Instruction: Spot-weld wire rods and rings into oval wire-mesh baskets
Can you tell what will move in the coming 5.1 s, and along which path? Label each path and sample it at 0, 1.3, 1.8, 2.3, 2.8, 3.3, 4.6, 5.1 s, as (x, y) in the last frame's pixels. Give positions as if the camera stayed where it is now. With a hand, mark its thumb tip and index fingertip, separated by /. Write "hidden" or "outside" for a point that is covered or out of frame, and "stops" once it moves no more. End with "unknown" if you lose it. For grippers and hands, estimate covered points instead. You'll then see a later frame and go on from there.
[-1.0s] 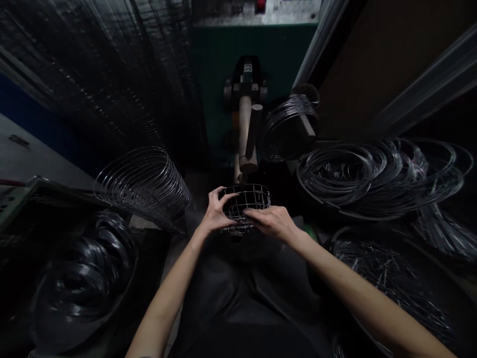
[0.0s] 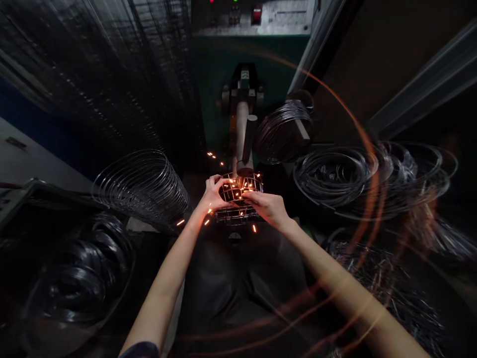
oval wire basket: (239, 198) hidden (238, 212) (237, 206) (236, 206) (235, 198) hidden hidden
oval metal grid jig: (239, 201) hidden (239, 214) (238, 208) (237, 207) (236, 201) hidden hidden
right hand: (246, 200)/(242, 196) (271, 233)/(267, 223) (242, 225)/(239, 215) (248, 218)/(241, 210) (245, 214)/(239, 206) (245, 201)/(239, 194) (348, 283)/(350, 281) (353, 264)/(353, 262)

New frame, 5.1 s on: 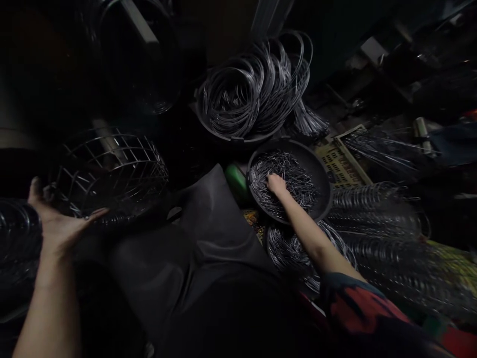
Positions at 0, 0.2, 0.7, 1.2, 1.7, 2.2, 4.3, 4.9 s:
oval wire basket: hidden (107, 183) (141, 215) (145, 213) (135, 199) (129, 197) (114, 210) (131, 212)
oval metal grid jig: hidden (109, 185) (144, 218) (148, 215) (137, 203) (130, 199) (118, 213) (132, 214)
right hand: (266, 179)/(266, 177) (268, 178)/(265, 178) (217, 211)/(219, 205) (149, 229)/(148, 224) (142, 219)/(132, 215) (139, 211)/(123, 209) (168, 229)/(171, 215) (143, 225)/(132, 217)

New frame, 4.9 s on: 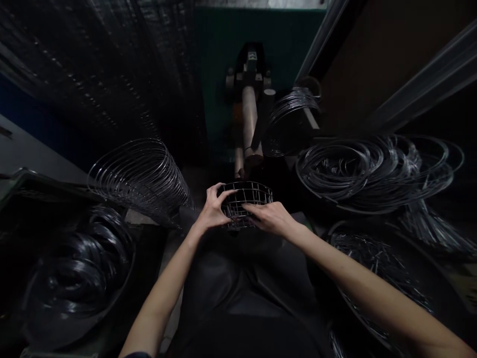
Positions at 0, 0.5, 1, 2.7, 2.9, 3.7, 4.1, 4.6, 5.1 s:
oval wire basket: (246, 204) (249, 199) (250, 197) (242, 177) (246, 174) (246, 202) (252, 205) (248, 200) (247, 198)
oval metal grid jig: (246, 206) (249, 201) (250, 199) (242, 178) (246, 176) (247, 205) (253, 208) (248, 202) (247, 200)
left hand: (239, 220)/(236, 191) (242, 214)/(237, 187) (240, 210)/(237, 183) (231, 200)/(212, 169) (231, 198)/(220, 163) (235, 220)/(220, 182) (246, 222)/(246, 195) (243, 214)/(240, 189) (240, 209)/(239, 184)
right hand: (249, 217)/(242, 207) (255, 210)/(243, 202) (251, 205)/(243, 195) (336, 254)/(343, 261) (347, 255)/(347, 257) (336, 232)/(336, 233) (257, 217)/(253, 213) (254, 212)/(244, 206) (252, 206)/(243, 201)

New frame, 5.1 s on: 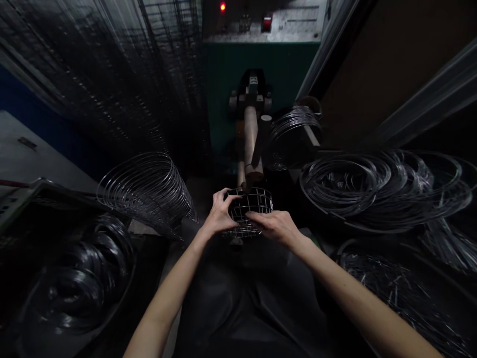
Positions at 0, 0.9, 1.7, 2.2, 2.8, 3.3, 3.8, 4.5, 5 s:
oval wire basket: (248, 212) (246, 204) (241, 199) (238, 211) (241, 220) (242, 215) (241, 214) (238, 203) (238, 195)
oval metal grid jig: (248, 214) (246, 207) (242, 201) (240, 212) (243, 222) (244, 216) (242, 216) (238, 205) (239, 197)
left hand: (242, 223)/(241, 198) (242, 212)/(238, 186) (231, 209)/(219, 177) (229, 223)/(222, 190) (242, 234)/(243, 208) (242, 227)/(243, 202) (242, 221)/(241, 194) (241, 206)/(237, 176) (236, 190)/(232, 165)
right hand: (254, 221)/(244, 215) (254, 205)/(248, 201) (291, 210)/(280, 212) (275, 246)/(267, 235) (250, 235)/(244, 226) (254, 226)/(246, 218) unknown

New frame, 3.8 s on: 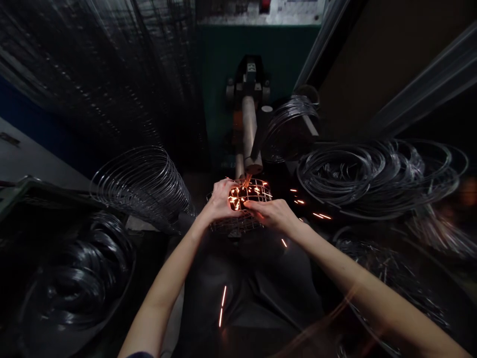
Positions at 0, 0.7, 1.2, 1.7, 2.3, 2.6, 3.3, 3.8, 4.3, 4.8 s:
oval wire basket: (240, 205) (237, 195) (237, 186) (233, 182) (235, 239) (102, 193) (127, 183) (130, 176) stops
oval metal grid jig: (241, 207) (237, 197) (237, 188) (234, 180) (237, 189) (244, 220) (248, 241) (252, 257) (251, 261) (256, 257)
oval wire ring: hidden hidden hidden hidden hidden hidden hidden (296, 119) (300, 139) (258, 258)
left hand: (241, 213)/(239, 186) (240, 197)/(234, 167) (235, 182)/(229, 156) (224, 162)/(225, 158) (221, 226)/(223, 227) (77, 166)/(78, 163) (150, 180)/(148, 177) (220, 231)/(218, 221) (203, 229)/(202, 221) (218, 236)/(216, 224)

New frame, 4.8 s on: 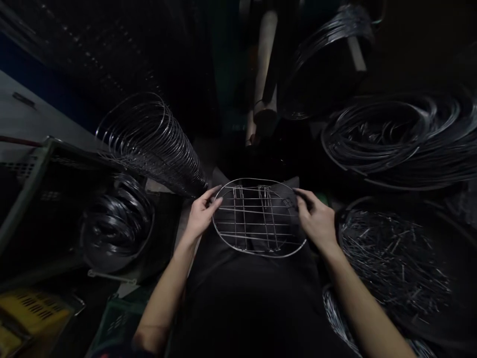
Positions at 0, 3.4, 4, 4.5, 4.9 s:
oval metal grid jig: (258, 218) (258, 208) stops
oval wire ring: (259, 218) (257, 208) stops
oval wire ring: hidden (192, 217) (257, 208) stops
left hand: (221, 196)/(221, 186) (161, 191)/(164, 191) (221, 195)/(221, 188) (222, 198)/(222, 189) (214, 196)/(215, 188)
right hand: (300, 197)/(293, 190) (296, 208)/(297, 210) (302, 201)/(296, 198) (292, 204)/(289, 196) (299, 201)/(295, 195)

